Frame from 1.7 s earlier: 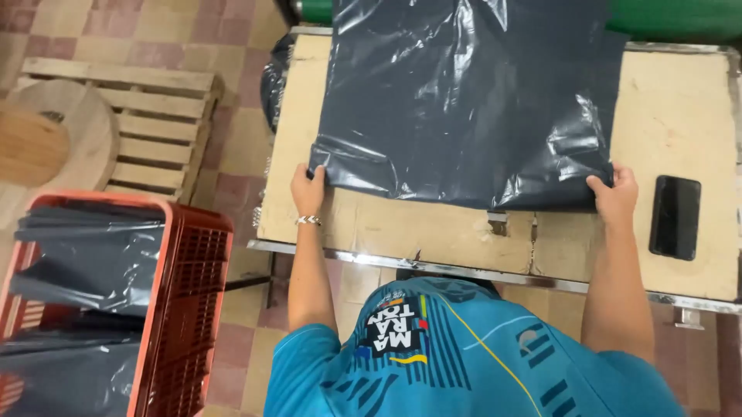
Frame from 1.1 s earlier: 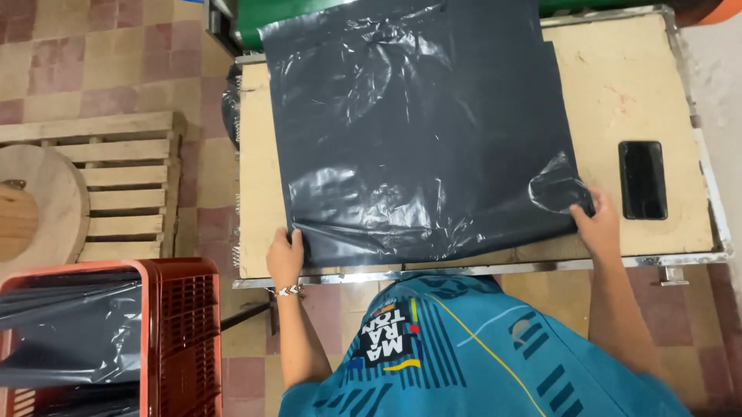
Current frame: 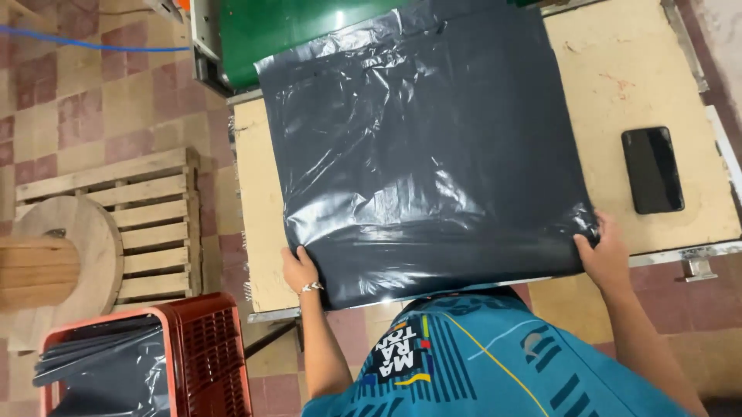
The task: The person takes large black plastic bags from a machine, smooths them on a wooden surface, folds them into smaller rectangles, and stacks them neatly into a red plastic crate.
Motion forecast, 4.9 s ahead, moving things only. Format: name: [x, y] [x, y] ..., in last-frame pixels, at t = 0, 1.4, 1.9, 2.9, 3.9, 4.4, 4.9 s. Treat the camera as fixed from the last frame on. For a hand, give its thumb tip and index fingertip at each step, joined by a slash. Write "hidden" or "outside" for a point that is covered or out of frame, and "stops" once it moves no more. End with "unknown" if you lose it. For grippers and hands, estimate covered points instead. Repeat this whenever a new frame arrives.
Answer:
large black plastic bag: [427, 156] [410, 136] [412, 139] [427, 177] [436, 155] [442, 181] [442, 186]
left hand: [298, 247]/[294, 253] [392, 116]/[372, 93] [381, 127]/[372, 103] [384, 136]/[368, 111] [270, 139]/[282, 133] [323, 250]/[326, 249] [356, 264]/[342, 240]
right hand: [578, 236]/[594, 210] [479, 25]/[510, 7] [486, 19]/[495, 6] [414, 130]/[410, 99] [536, 78]/[546, 83] [528, 200]/[527, 208] [493, 227]/[506, 211]

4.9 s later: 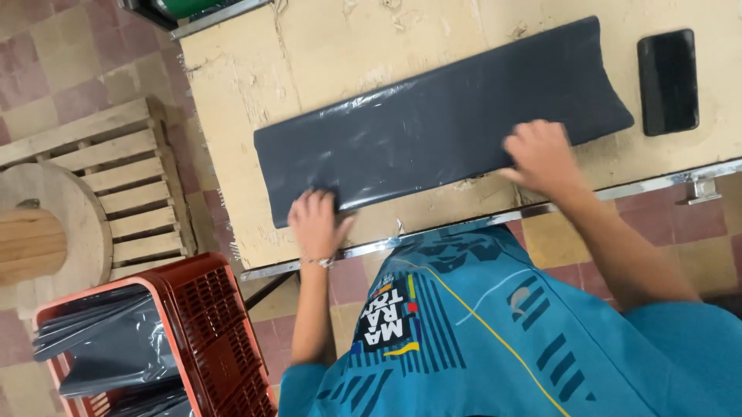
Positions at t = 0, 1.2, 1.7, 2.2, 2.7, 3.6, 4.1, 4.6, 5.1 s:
large black plastic bag: [441, 125] [452, 118] [448, 136] [490, 124] [500, 116] [512, 118] [507, 112] [268, 356] outside
left hand: [350, 220]/[333, 195] [302, 167]/[262, 154] [364, 240]/[358, 238] [371, 120]/[397, 142] [450, 85]/[427, 81] [469, 68]/[453, 64] [488, 59]/[476, 51] [232, 361]/[214, 341] outside
right hand: [499, 167]/[514, 148] [519, 77]/[549, 43] [379, 237]/[370, 196] [494, 170]/[469, 177] [547, 123]/[546, 128] [556, 119]/[558, 119] [545, 110]/[583, 43] [321, 199]/[305, 183] outside

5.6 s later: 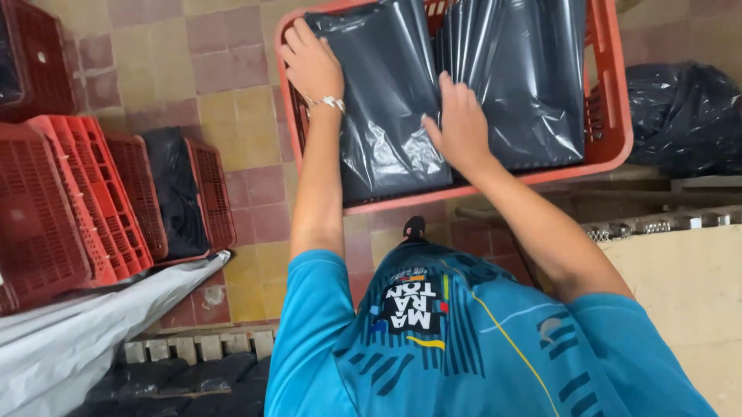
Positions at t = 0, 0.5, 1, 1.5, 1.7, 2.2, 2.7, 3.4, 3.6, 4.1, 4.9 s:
large black plastic bag: [380, 102] [371, 96] [384, 108] [439, 150] stops
left hand: [324, 41]/[299, 23] [418, 38]/[360, 22] [421, 36]/[368, 24] [514, 177]/[513, 138] [647, 340]/[644, 297] outside [688, 386]/[686, 374] outside outside outside outside
right hand: [424, 116]/[444, 75] [399, 180]/[375, 131] [403, 181]/[394, 149] [639, 337]/[643, 323] outside outside outside outside outside outside outside

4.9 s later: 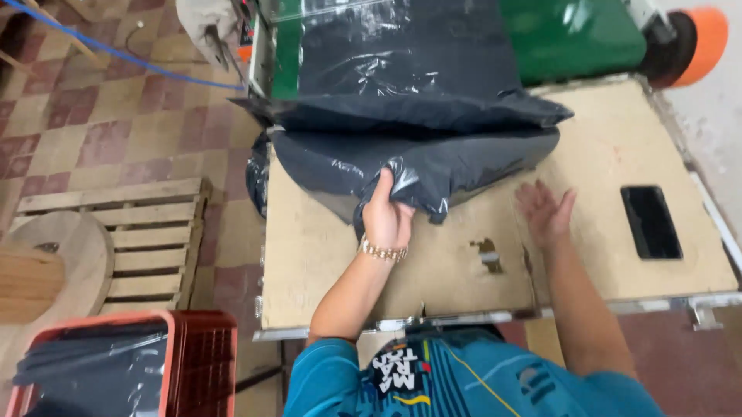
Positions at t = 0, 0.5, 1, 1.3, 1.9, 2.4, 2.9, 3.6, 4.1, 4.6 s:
large black plastic bag: [408, 110] [427, 219] [428, 214] [432, 220] [422, 248] [428, 259] [432, 240] [438, 232] [464, 272] [494, 344]
left hand: [388, 169]/[394, 166] [372, 330]/[375, 337] [461, 269]/[465, 258] [442, 244]/[445, 234] [442, 301]/[431, 293] [309, 304]/[303, 309] [294, 317]/[291, 316] [319, 290]/[301, 298] [312, 308]/[303, 296] [267, 343]/[270, 337]
right hand: [572, 190]/[537, 181] [553, 211]/[552, 206] [537, 185]/[523, 184] [505, 212]/[515, 206] [555, 249]/[544, 246] [534, 255]/[540, 228] [556, 267]/[564, 252] [534, 268]/[559, 261] [584, 270]/[577, 252] unknown

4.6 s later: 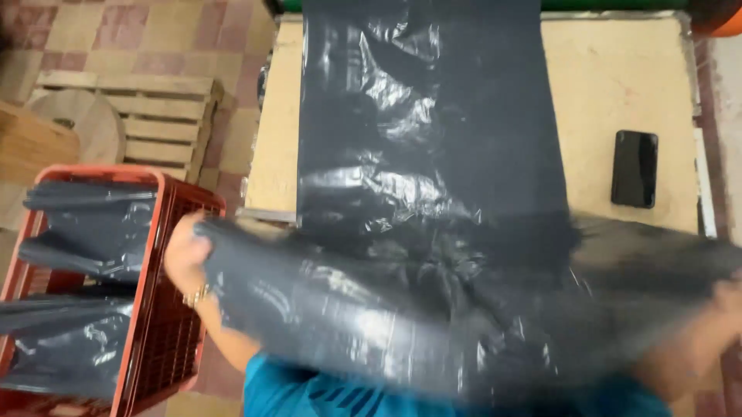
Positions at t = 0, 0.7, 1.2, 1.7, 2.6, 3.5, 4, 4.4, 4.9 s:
large black plastic bag: [435, 214] [435, 53] [427, 89] [424, 101] [424, 100] [434, 95] [427, 136] [439, 131] [428, 133]
left hand: [239, 189]/[243, 189] [315, 143]/[306, 154] [292, 187]/[294, 191] [301, 198]/[285, 186] [398, 92]/[388, 64] [406, 72]/[400, 50] [331, 83]/[325, 76] [319, 65]/[317, 56] [327, 74]/[325, 59]

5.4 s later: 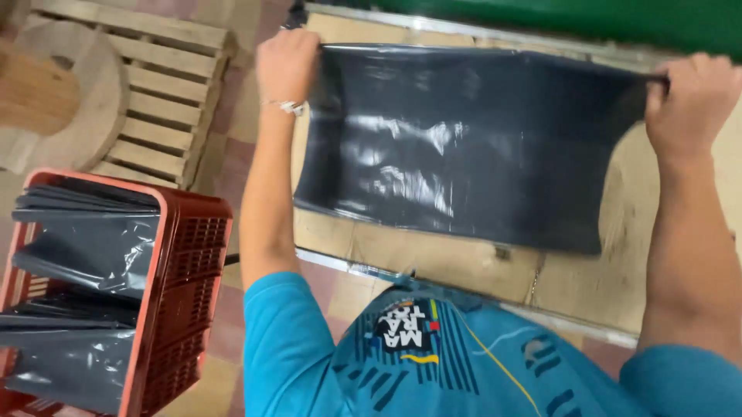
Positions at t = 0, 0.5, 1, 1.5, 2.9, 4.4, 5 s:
large black plastic bag: [464, 145] [456, 178] [452, 181] [459, 173] [510, 203] [300, 231] [52, 363]
left hand: [311, 52]/[311, 54] [306, 194]/[309, 197] [414, 217]/[406, 178] [409, 159]/[398, 128] [443, 169]/[442, 177] [224, 320]/[207, 313] outside
right hand: [652, 86]/[656, 79] [592, 236]/[579, 240] [434, 222]/[444, 190] [481, 172]/[506, 146] [495, 246]/[481, 240] [352, 198]/[366, 190] [14, 321]/[42, 315]

